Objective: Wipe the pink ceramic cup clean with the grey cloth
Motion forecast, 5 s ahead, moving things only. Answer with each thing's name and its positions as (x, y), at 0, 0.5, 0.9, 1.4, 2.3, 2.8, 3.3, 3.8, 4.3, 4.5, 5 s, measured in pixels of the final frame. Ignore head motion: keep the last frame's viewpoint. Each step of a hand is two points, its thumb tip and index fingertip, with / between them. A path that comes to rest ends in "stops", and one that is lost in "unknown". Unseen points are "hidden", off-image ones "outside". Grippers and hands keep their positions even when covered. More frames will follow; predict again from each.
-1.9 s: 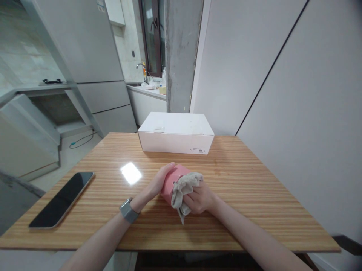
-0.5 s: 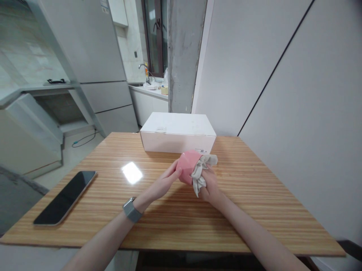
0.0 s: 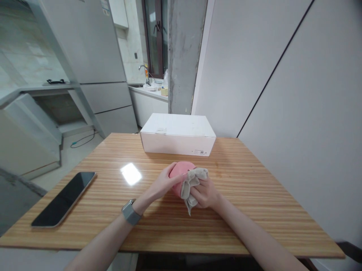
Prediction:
pink ceramic cup: (181, 177) (178, 168) (181, 187) (179, 170) (177, 164) (183, 184) (182, 167) (184, 177) (185, 181) (186, 181) (184, 175)
grey cloth: (192, 187) (204, 160) (197, 177) (193, 170) (192, 169) (196, 167) (201, 165) stops
left hand: (188, 174)/(187, 167) (168, 155)/(176, 154) (176, 162)/(185, 169) (173, 159)/(180, 155) (180, 165)/(178, 160) (177, 165)/(183, 169) (179, 163)/(184, 161) (177, 164)/(185, 167) (175, 164)/(185, 169) (178, 166)/(185, 167) (172, 160)/(182, 170)
right hand: (188, 194)/(183, 193) (206, 164)/(197, 159) (191, 174)/(183, 164) (192, 165)/(187, 165) (191, 165)/(186, 165) unknown

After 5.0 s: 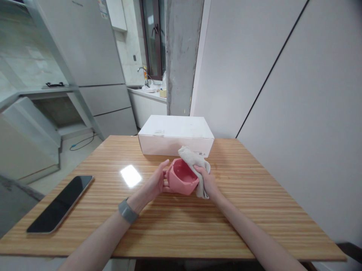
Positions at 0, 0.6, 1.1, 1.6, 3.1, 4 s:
pink ceramic cup: (183, 177) (182, 171) (186, 174) (181, 169) (183, 165) (179, 166)
left hand: (170, 162)/(181, 172) (176, 167)/(182, 163) (182, 173)/(184, 169) (188, 184)/(172, 155) (184, 175)/(173, 155) (178, 171)/(170, 154)
right hand: (195, 166)/(193, 162) (196, 164)/(196, 158) (201, 160)/(197, 158) (195, 166)/(194, 159) (203, 158)/(196, 155) (199, 160)/(194, 156)

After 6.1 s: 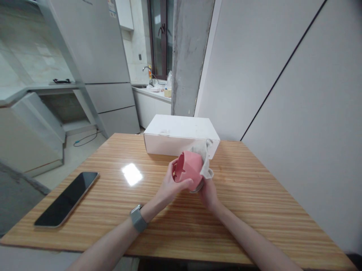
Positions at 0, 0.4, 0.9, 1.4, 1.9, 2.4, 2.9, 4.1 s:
pink ceramic cup: (188, 171) (189, 171) (196, 174) (237, 175) (244, 173) (241, 171) stops
grey cloth: (204, 159) (209, 162) (251, 213) (273, 227) (283, 230) stops
left hand: (193, 180)/(183, 159) (196, 188)/(182, 155) (205, 188)/(191, 160) (251, 192)/(227, 156) (259, 186)/(236, 156) (223, 213)/(226, 197) (176, 211)/(174, 221) (175, 210)/(172, 221)
right hand: (200, 169)/(194, 165) (204, 164)/(196, 163) (259, 207)/(246, 198) (284, 223)/(287, 197) (293, 223)/(303, 200) (234, 212)/(227, 207) (195, 210)/(196, 221) (197, 214)/(196, 225)

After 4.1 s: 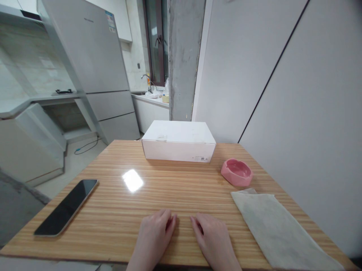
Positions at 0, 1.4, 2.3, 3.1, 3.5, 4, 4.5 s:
pink ceramic cup: (237, 173) (237, 173) (239, 174) (142, 164) stops
grey cloth: (276, 229) (276, 229) (276, 229) (276, 229) (276, 229) (261, 226) (154, 221)
left hand: (172, 215)/(170, 226) (172, 214)/(171, 223) (251, 188)/(234, 156) (149, 169)/(132, 153) (148, 170)/(133, 153) (175, 197)/(175, 181) (136, 216)/(136, 199)
right hand: (194, 218)/(194, 229) (195, 218)/(195, 229) (204, 221)/(206, 240) (201, 219)/(203, 234) (237, 233)/(236, 226) (245, 234)/(244, 226) (200, 236)/(192, 234)

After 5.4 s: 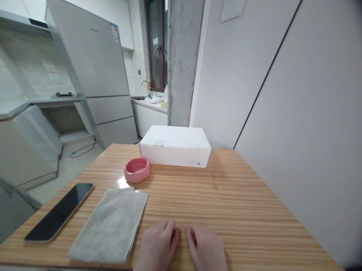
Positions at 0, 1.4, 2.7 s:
left hand: (173, 227)/(174, 235) (172, 228)/(172, 238) (143, 176)/(136, 154)

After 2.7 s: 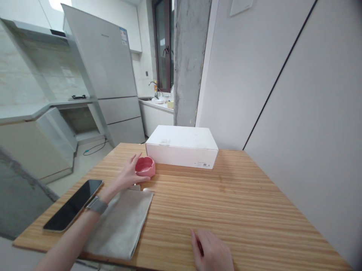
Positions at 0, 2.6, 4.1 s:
pink ceramic cup: (145, 168) (185, 174) hidden
grey cloth: (122, 224) hidden (193, 192)
left hand: (149, 175)/(142, 153) (198, 199)/(194, 172) unknown

